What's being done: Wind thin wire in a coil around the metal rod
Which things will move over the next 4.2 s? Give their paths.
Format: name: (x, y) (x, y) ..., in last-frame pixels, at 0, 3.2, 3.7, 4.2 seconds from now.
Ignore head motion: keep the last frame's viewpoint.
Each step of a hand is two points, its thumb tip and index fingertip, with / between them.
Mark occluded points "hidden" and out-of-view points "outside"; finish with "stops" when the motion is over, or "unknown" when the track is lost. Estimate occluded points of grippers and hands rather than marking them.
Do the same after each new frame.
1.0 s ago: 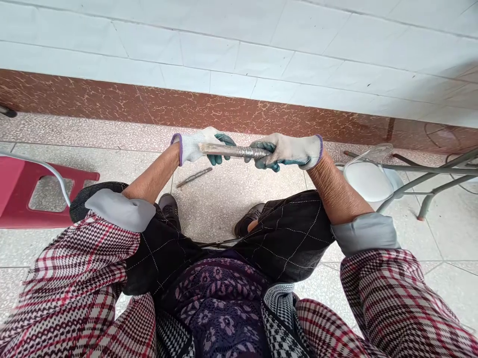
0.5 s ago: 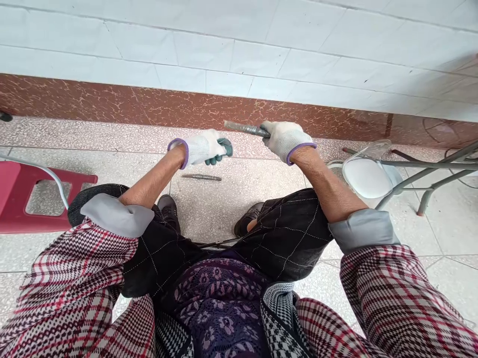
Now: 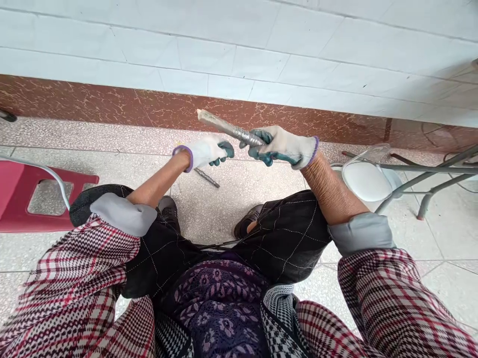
thick metal rod with wire coil: (238, 132) (238, 158) (238, 116) (247, 111)
left hand: (224, 156)/(228, 156) (216, 154)/(222, 151) (236, 152)/(238, 153) (226, 146)/(230, 149)
right hand: (248, 160)/(244, 150) (249, 164)/(249, 164) (242, 139)/(245, 138) (246, 129)/(247, 128)

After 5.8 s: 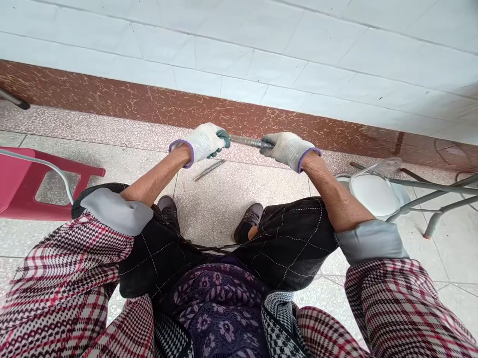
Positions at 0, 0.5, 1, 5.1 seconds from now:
thick metal rod with wire coil: hidden (252, 116) (245, 167) (246, 126)
thin wire-wrapped metal stick: hidden (206, 170) (208, 176) (225, 183)

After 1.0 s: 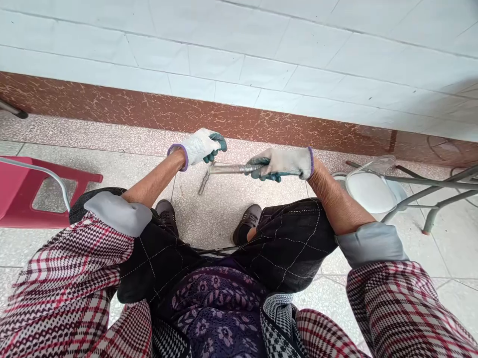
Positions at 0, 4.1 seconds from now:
thick metal rod with wire coil: (240, 169) (241, 129)
thin wire-wrapped metal stick: (205, 179) (221, 186)
left hand: (222, 149)/(226, 146) (232, 157)/(234, 155)
right hand: (248, 168)/(252, 168) (248, 147)/(248, 147)

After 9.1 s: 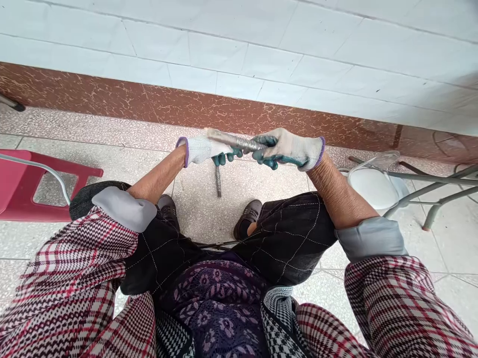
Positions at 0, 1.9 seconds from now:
thin wire-wrapped metal stick: (218, 180) (230, 179)
right hand: (252, 160)/(251, 157) (224, 135)/(220, 137)

